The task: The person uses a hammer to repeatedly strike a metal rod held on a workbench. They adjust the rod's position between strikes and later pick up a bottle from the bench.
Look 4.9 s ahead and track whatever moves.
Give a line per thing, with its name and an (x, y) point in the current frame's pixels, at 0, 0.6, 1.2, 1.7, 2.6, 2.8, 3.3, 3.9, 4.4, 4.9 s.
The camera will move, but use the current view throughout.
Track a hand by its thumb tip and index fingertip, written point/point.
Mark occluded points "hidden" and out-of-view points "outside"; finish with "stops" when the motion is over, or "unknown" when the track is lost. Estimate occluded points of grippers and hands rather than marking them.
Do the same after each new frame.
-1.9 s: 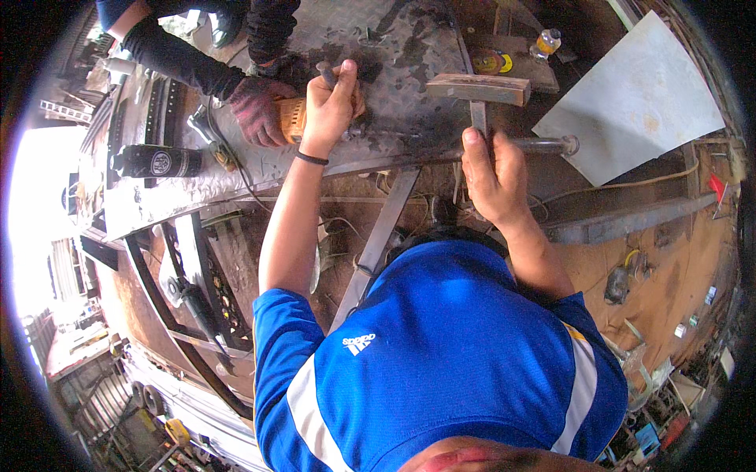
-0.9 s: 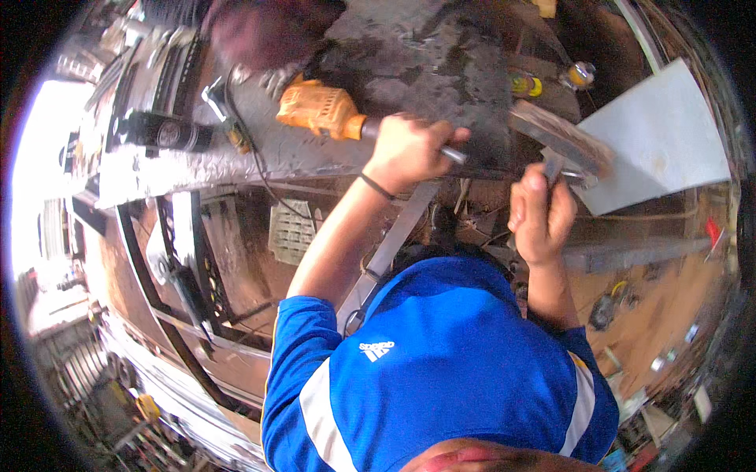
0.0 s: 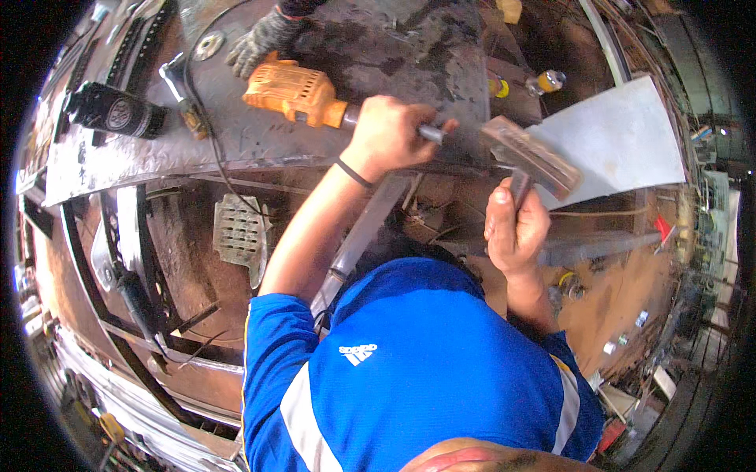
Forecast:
metal hammer: (523, 175) (470, 145) (580, 156) (537, 152) (521, 160) (521, 159) (517, 152) (546, 187) (528, 129) (508, 75)
short metal rod: (428, 132) (408, 115) (346, 53) (337, 54) (315, 62) (303, 64) (307, 66) (400, 111) (381, 113) (398, 84)
left hand: (448, 126)/(419, 129) (412, 128)/(418, 109) (390, 55)/(374, 84) (365, 46)/(359, 74) (339, 43)/(346, 78) (323, 42)/(331, 77) (335, 47)/(338, 82) (414, 102)/(394, 109) (386, 114)/(385, 112) (406, 79)/(400, 77)
right hand: (505, 198)/(500, 196) (474, 180)/(475, 191) (539, 170)/(524, 176) (510, 170)/(500, 175) (499, 178)/(488, 184) (498, 176)/(489, 180) (490, 170)/(484, 171) (484, 182)/(480, 187) (487, 163)/(480, 167) (502, 99)/(501, 107)

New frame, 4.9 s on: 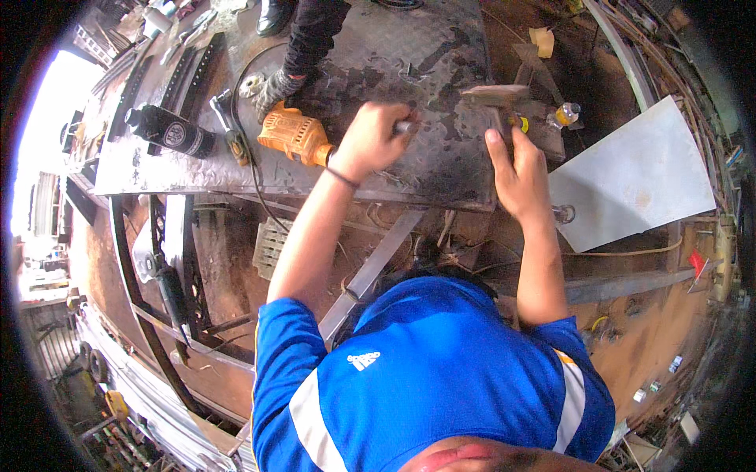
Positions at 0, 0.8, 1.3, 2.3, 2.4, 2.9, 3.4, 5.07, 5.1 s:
metal hammer: (497, 111) (430, 129) (445, 135) stops
short metal rod: (402, 126) (338, 91) stops
left hand: (410, 122)/(406, 120) (323, 123)/(316, 112) (312, 150)/(299, 130) (317, 301)/(308, 295) (317, 300)/(308, 295) (319, 299)/(308, 296) (320, 302)/(308, 300) (307, 307)/(298, 302) (306, 306)/(297, 301)
right hand: (488, 134)/(496, 143) (408, 163)/(416, 153) (386, 172)/(388, 153) (377, 60)/(383, 51) (363, 38)/(370, 28) (420, 69)/(417, 62) (262, 60)/(261, 51) (569, 116)/(594, 104) (565, 121)/(590, 110)

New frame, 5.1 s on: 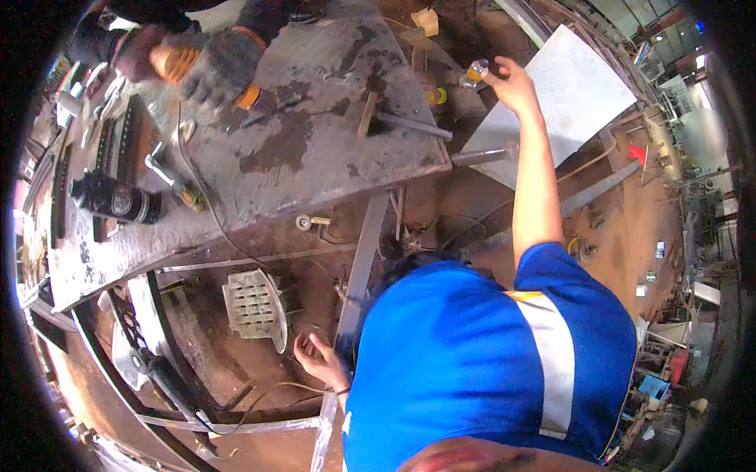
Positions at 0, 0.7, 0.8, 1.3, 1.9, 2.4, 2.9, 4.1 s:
short metal rod: (270, 112) (270, 112) (270, 112) (285, 106) (117, 275) hidden hidden hidden
clear plastic bottle with orange label: (475, 74) (468, 66) (461, 53) (448, 72) (458, 81) (468, 95) (431, 68) (279, 86)
left hand: (313, 336)/(302, 336) (304, 339)/(296, 344) (299, 328)/(289, 334) (277, 118)/(275, 99) (130, 274)/(120, 292) (85, 226)/(73, 227) (285, 339)/(270, 341) (334, 334)/(324, 337)
right hand: (482, 72)/(499, 57) (454, 67)/(460, 60) (452, 55)/(458, 47) (435, 69)/(449, 62) (446, 75)/(462, 72) (453, 90)/(467, 85) (419, 74)/(436, 55) (285, 100)/(288, 79)

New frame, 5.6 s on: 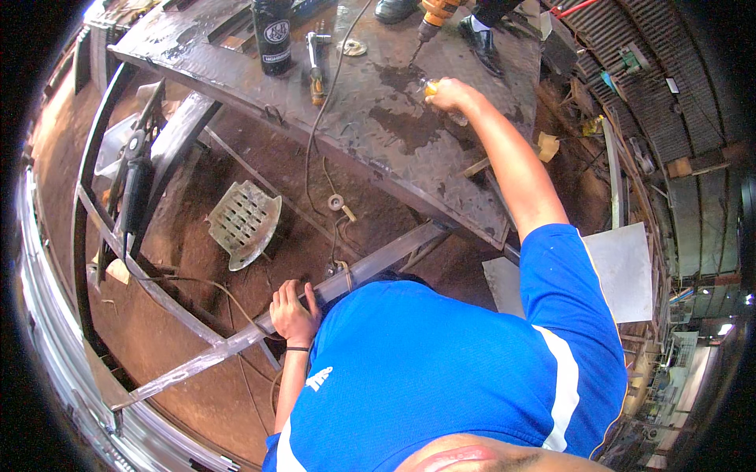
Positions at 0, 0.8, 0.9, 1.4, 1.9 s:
clear plastic bottle with orange label: (439, 96) (439, 96) (441, 96) (445, 103) (452, 123)
right hand: (427, 102)/(440, 98) (429, 103)/(448, 88) (430, 104)/(448, 88) (435, 107)/(457, 96) (437, 124)/(463, 123)

